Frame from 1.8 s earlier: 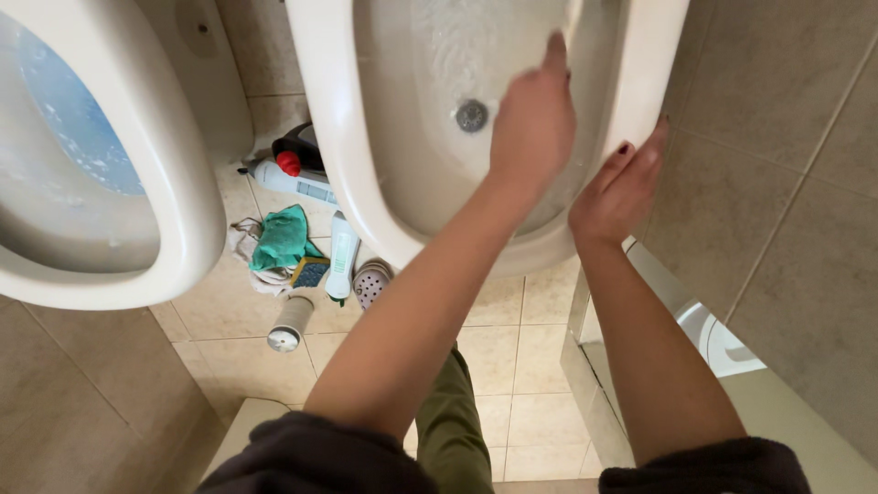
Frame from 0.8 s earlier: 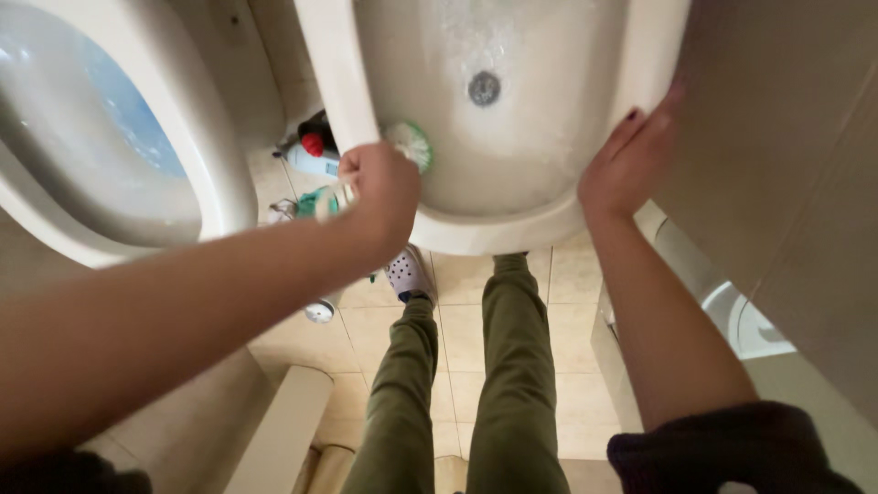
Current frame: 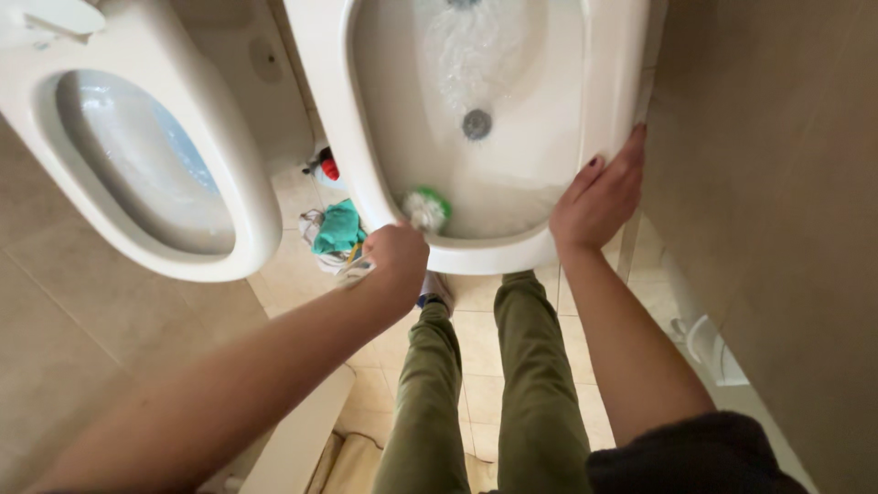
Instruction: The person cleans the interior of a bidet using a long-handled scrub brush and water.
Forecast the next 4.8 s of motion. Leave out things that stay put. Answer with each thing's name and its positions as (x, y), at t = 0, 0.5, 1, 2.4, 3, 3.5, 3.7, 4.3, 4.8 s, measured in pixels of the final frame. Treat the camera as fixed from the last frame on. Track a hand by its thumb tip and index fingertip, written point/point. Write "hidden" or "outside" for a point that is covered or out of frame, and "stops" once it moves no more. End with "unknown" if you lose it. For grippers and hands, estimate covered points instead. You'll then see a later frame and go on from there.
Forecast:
long-handled scrub brush with green and white bristles: (409, 231) (498, 134) (469, 94) (438, 36) (463, 51) (484, 176) (465, 190) (450, 203) (413, 96)
left hand: (387, 259)/(387, 247) (474, 180)/(481, 133) (452, 134)/(454, 98) (435, 59)/(426, 39) (468, 43)/(481, 34) (494, 183)/(503, 180) (478, 191)/(482, 192) (356, 186)/(346, 110) (340, 167)/(329, 96)
right hand: (598, 154)/(643, 125) (595, 160)/(637, 129) (593, 156)/(638, 124) (600, 164)/(644, 132) (604, 166)/(647, 136) (492, 257)/(499, 217) (461, 271)/(478, 228) (454, 274)/(476, 224) (434, 187)/(431, 135)

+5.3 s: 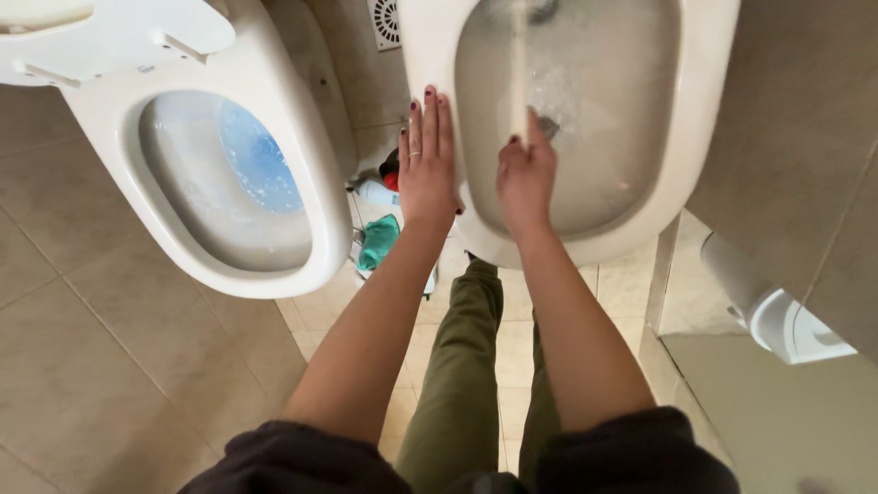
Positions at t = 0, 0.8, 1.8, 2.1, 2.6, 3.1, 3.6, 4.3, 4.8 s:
long-handled scrub brush with green and white bristles: (520, 71) (502, 220) (592, 220) (578, 225) (597, 211) (623, 121) (575, 239) (516, 169) (523, 105)
left hand: (450, 179)/(438, 84) (451, 204)/(437, 97) (447, 200)/(439, 104) (433, 175)/(445, 102) (439, 163)/(444, 105) (442, 164)/(446, 102) (446, 165)/(446, 104) (448, 143)/(444, 97) (440, 157)/(446, 92)
right hand: (508, 139)/(516, 103) (543, 277)/(527, 236) (664, 223)/(624, 213) (662, 216)/(614, 214) (675, 191)/(632, 196) (685, 122)/(713, 111) (610, 250)/(624, 254) (550, 240)/(536, 196) (555, 180)/(545, 139)

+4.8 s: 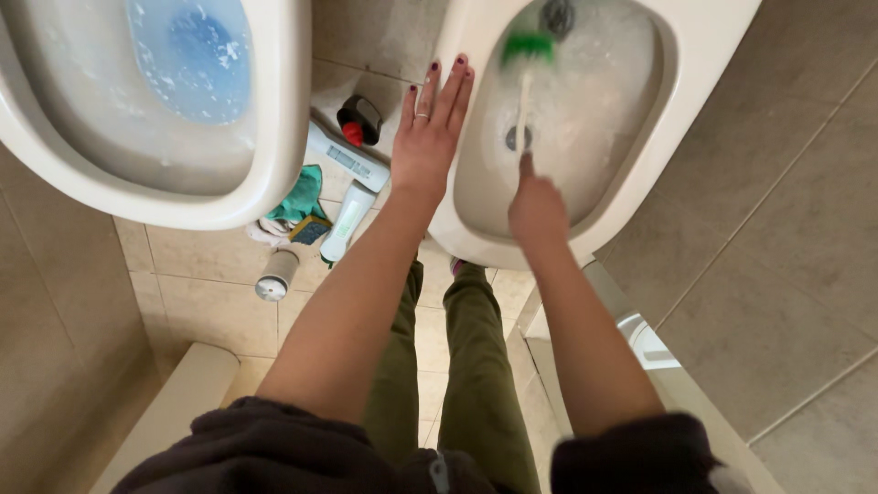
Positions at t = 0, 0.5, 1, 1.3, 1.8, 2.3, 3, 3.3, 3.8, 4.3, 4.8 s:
long-handled scrub brush with green and white bristles: (524, 110) (580, 60) (595, 28) (597, 37) (510, 183) (525, 191) (542, 199) (558, 199) (561, 178) (510, 207) (625, 155)
right hand: (530, 193)/(531, 151) (584, 103)/(588, 67) (659, 81)/(664, 33) (635, 98)/(640, 81) (511, 219)/(515, 223) (540, 242)/(547, 233) (578, 249)/(583, 231) (591, 249)/(594, 246) (596, 235)/(601, 234) (581, 220)/(561, 211) (710, 198)/(710, 174)

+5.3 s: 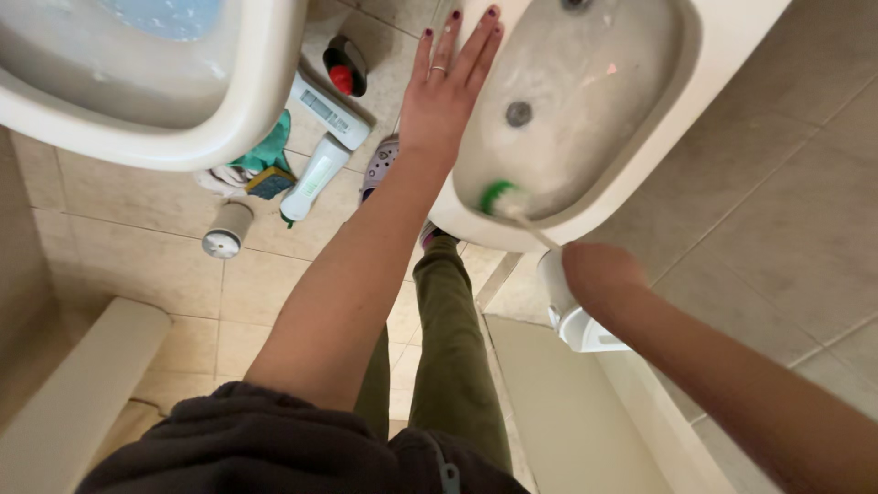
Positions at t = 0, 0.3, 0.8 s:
long-handled scrub brush with green and white bristles: (535, 231) (495, 171) (496, 147)
left hand: (431, 101)/(486, 33) (442, 87)/(493, 27) (443, 89)/(498, 21)
right hand: (579, 264)/(583, 266) (513, 224)/(518, 198) (502, 202)/(506, 177)

